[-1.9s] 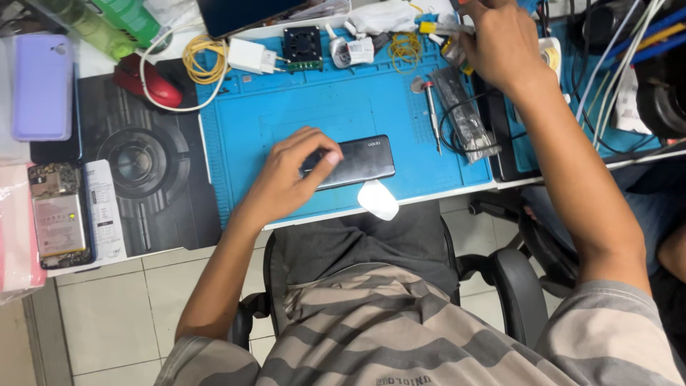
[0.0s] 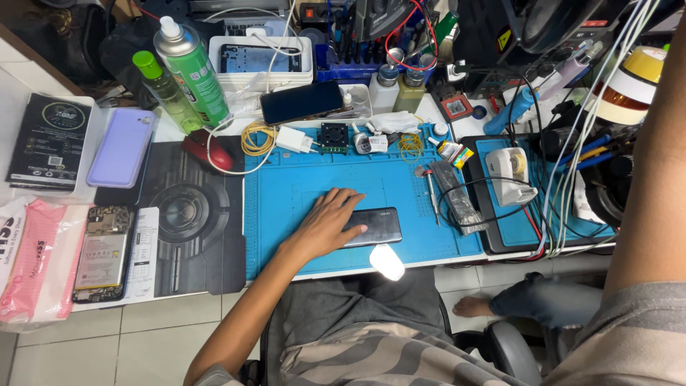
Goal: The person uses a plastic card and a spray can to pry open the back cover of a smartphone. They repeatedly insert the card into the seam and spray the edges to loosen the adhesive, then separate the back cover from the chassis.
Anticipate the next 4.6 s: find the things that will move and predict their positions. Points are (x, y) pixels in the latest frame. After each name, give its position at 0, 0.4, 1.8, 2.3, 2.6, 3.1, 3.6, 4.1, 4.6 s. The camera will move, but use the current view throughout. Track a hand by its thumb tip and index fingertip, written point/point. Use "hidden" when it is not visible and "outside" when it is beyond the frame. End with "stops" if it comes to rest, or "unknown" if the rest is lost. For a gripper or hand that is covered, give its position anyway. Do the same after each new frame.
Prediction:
black Oppo smartphone: (364, 227) (364, 227) (321, 212) (294, 221) (302, 217) (317, 209) (325, 207) stops
thin metal pry tool: (387, 262) (387, 262) (359, 189) (317, 181) (325, 177) (341, 168) (348, 167) stops
white plastic certificate card: hidden hidden hidden hidden hidden hidden (350, 102) (350, 113) (346, 116)
left hand: (363, 231)/(361, 196) (365, 231)/(362, 198) (327, 209)/(325, 189) (295, 210)/(297, 205) (303, 205)/(310, 201) (319, 195)/(325, 194) (326, 193)/(331, 193) stops

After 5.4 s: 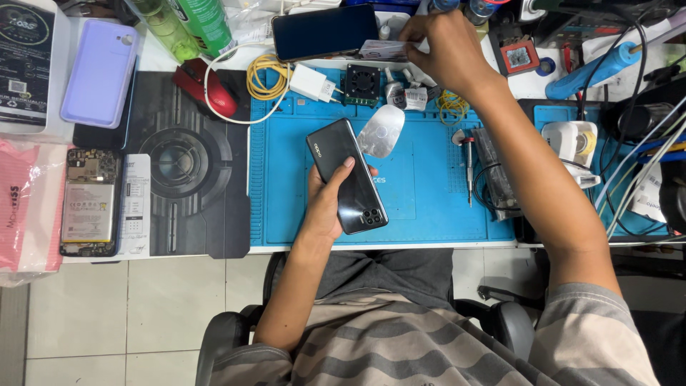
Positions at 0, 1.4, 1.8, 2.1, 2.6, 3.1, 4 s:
black Oppo smartphone: (347, 177) (362, 179) (365, 184) (365, 186) (383, 204) (391, 207) (396, 210)
thin metal pry tool: (382, 131) (404, 136) (410, 145) (412, 150) (440, 185) (448, 189) (451, 186)
white plastic certificate card: (384, 49) (426, 27) (430, 23) (475, 49) (473, 139) (460, 159) (465, 167)
left hand: (351, 160)/(357, 156) (373, 168)/(378, 165) (377, 174)/(378, 164) (373, 170)/(378, 162) (398, 198)/(403, 181) (407, 201)/(411, 185) (414, 202)/(414, 194)
right hand: (411, 51)/(408, 41) (452, 29)/(454, 22) (452, 25)/(457, 18) (473, 59)/(473, 49) (474, 158)/(465, 144) (479, 177)/(455, 172) (489, 171)/(469, 178)

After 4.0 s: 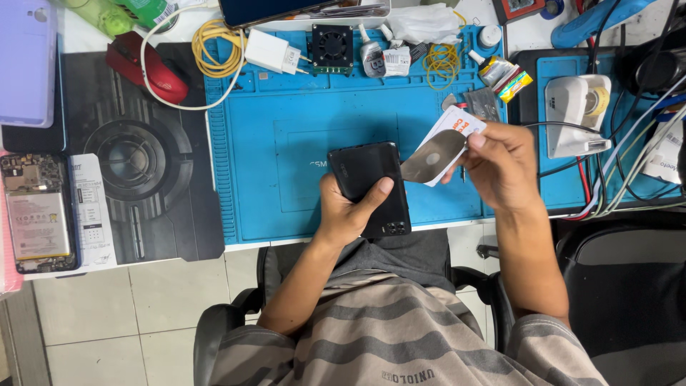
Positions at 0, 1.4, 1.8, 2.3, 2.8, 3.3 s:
thin metal pry tool: (433, 158) (427, 157) (427, 163) (433, 171) (431, 168) (439, 178)
white plastic certificate card: (448, 134) (444, 144) (452, 147) (450, 149) (448, 153) (451, 159)
left hand: (390, 180)/(391, 169) (384, 179)/(388, 169) (380, 184)/(387, 169) (386, 188)/(392, 171) (388, 189)/(392, 172) (396, 195)/(400, 179)
right hand: (476, 138)/(454, 146) (450, 170)/(441, 162) (439, 179)/(431, 172) (442, 183)/(431, 177) (475, 174)/(454, 166) (484, 146)/(475, 142)

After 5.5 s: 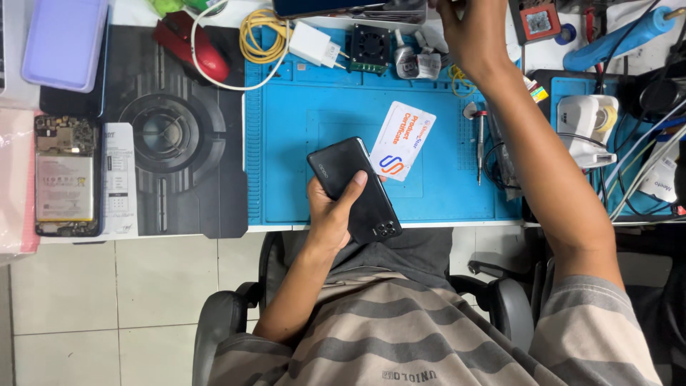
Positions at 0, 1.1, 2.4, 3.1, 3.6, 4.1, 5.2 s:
black Oppo smartphone: (354, 190) (402, 203) (364, 218) (279, 223) (247, 220) (269, 209) (323, 195)
white plastic certificate card: (402, 140) (463, 168) (423, 171) (304, 135) (240, 131) (275, 123) (343, 110)
green spray can: (206, 5) hidden hidden hidden hidden (360, 15) (411, 184)
left hand: (364, 175)/(367, 165) (367, 177)/(406, 155) (330, 202)/(365, 174) (221, 208)/(264, 167) (179, 207)/(213, 159) (206, 186)/(248, 143) (265, 164)/(310, 129)
right hand: (441, 3)/(440, 5) (429, 186)/(433, 179) (386, 182)/(391, 183) (297, 175)/(301, 159) unknown

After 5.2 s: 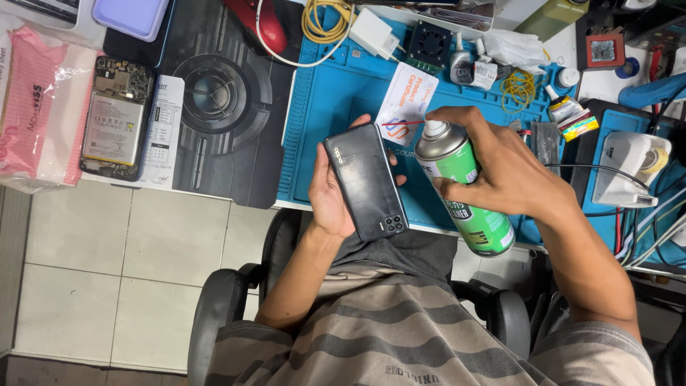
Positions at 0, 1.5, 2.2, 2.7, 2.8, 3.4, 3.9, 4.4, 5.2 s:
black Oppo smartphone: (367, 182) (229, 220) (270, 200) (343, 195) (364, 198) (413, 200) (412, 204) (408, 211) (408, 219)
white plastic certificate card: (406, 103) (201, 129) (269, 104) (396, 115) (426, 129) (480, 164) (471, 170) (470, 174) (453, 174)
green spray can: (465, 188) hidden (200, 45) stops
left hand: (317, 141)/(368, 116) (155, 215)/(170, 164) (199, 182)/(233, 136) (293, 148)/(351, 127) (319, 146)/(382, 134) (382, 150)/(436, 155) (388, 156)/(438, 161) (386, 165)/(436, 177) (397, 169)/(439, 184)

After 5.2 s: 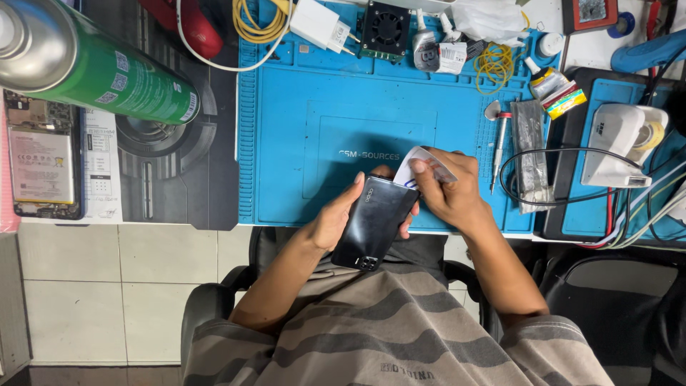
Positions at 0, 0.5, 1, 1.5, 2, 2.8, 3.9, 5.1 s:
black Oppo smartphone: (375, 223) (372, 226) (372, 233) (365, 229) (362, 226) (364, 225) (363, 223) (227, 192)
white plastic certificate card: (422, 168) (412, 168) (427, 182) (430, 183) (422, 185) (421, 188) (410, 173) (364, 180)
left hand: (358, 170)/(407, 181) (362, 177)/(411, 200) (372, 187)/(415, 203) (377, 178)/(413, 203) (373, 178)/(408, 187) (372, 172)/(406, 191) (376, 162)/(408, 195) (156, 236)/(225, 135)
right hand: (414, 160)/(415, 167) (404, 161)/(412, 175) (415, 189)/(423, 146) (411, 199)/(415, 190) (405, 185)/(409, 179) (403, 180)/(403, 170) (404, 176)/(393, 163) (332, 177)/(345, 173)

